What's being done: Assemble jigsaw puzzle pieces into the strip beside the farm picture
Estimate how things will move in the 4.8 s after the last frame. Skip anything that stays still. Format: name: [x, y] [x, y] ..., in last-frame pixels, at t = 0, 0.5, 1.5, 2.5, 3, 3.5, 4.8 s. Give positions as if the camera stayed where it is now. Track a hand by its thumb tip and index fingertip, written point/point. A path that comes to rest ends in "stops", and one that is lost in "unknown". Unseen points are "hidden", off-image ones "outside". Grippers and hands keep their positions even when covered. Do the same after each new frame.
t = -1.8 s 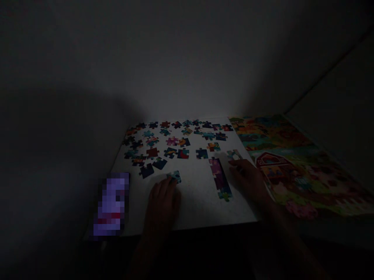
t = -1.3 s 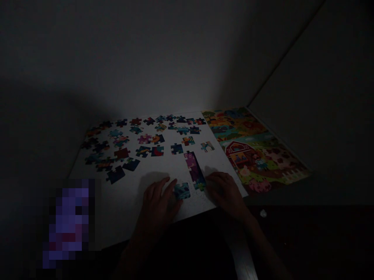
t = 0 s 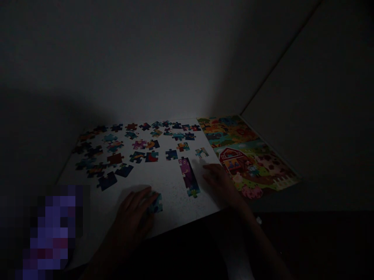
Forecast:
teal patterned puzzle piece: [155, 203] [154, 203] [147, 196] [143, 195] [123, 185] [119, 188] [119, 188]
white and pale green puzzle piece: [202, 153] [200, 154] [200, 192] [180, 192] [149, 173] [155, 178] [153, 165]
left hand: [149, 211]/[158, 195] [153, 209]/[154, 193] [148, 205]/[147, 192] [143, 203]/[142, 191] [128, 192]/[130, 181] [153, 182]/[150, 170] [148, 172]/[152, 164]
right hand: [205, 174]/[202, 166] [199, 159]/[202, 150] [204, 188]/[211, 191] [184, 193]/[186, 184] [158, 175]/[151, 167] [190, 138]/[187, 136] [190, 143]/[185, 139]

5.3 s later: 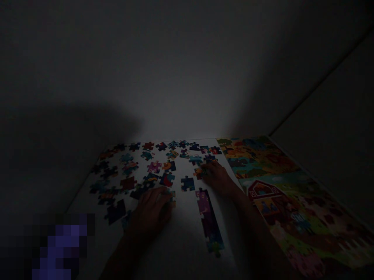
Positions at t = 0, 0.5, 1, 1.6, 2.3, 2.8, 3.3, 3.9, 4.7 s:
left hand: [167, 204]/[172, 196] [170, 204]/[175, 198] [171, 202]/[176, 195] [188, 187]/[189, 176] [182, 187]/[180, 172] [181, 186]/[181, 175] [184, 189]/[186, 179] [174, 178]/[177, 170] [169, 181]/[178, 174]
right hand: [204, 175]/[200, 166] [190, 185]/[188, 181] [222, 160]/[218, 156] [224, 157]/[217, 153] [225, 158]/[223, 151] [217, 157]/[212, 152] [217, 157]/[212, 153] [193, 151]/[189, 150] [190, 150]/[186, 146]

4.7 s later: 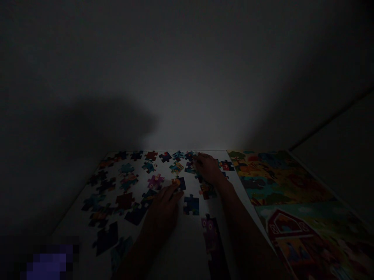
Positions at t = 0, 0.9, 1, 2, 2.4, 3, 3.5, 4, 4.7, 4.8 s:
green and yellow puzzle piece: [176, 167] [176, 171] [176, 171] [177, 172] [201, 180] outside outside outside outside outside
pink and purple puzzle strip: [214, 248] [214, 248] [214, 248] [214, 248] [214, 248] [226, 259] [229, 264] [231, 276] outside outside
left hand: [171, 202]/[183, 193] [178, 202]/[185, 196] [178, 202]/[186, 196] [178, 203]/[186, 195] [183, 204]/[189, 195] outside/[237, 262] outside/[237, 260] outside/[240, 266] outside/[242, 268] outside/[244, 258]
right hand: [197, 163]/[193, 158] [184, 170]/[177, 168] [186, 168]/[179, 165] [176, 176]/[180, 168] [205, 184]/[207, 179] outside outside outside outside outside

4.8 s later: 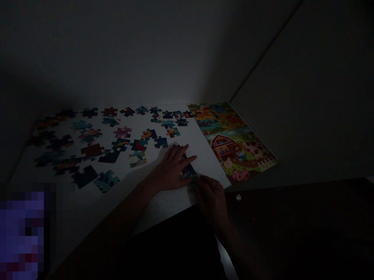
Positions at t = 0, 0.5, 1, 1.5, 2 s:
green and yellow puzzle piece: [194, 186] hidden hidden hidden [204, 183]
pink and purple puzzle strip: [188, 167] [201, 164] [207, 159] stops
left hand: [191, 179]/[195, 158] [198, 178]/[199, 156] [152, 161]/[145, 145] [152, 151]/[153, 139] [164, 154]/[165, 143]
right hand: [199, 187]/[196, 181] [195, 187]/[197, 172] [192, 175]/[192, 160] [188, 166]/[188, 152] [204, 155]/[199, 152]

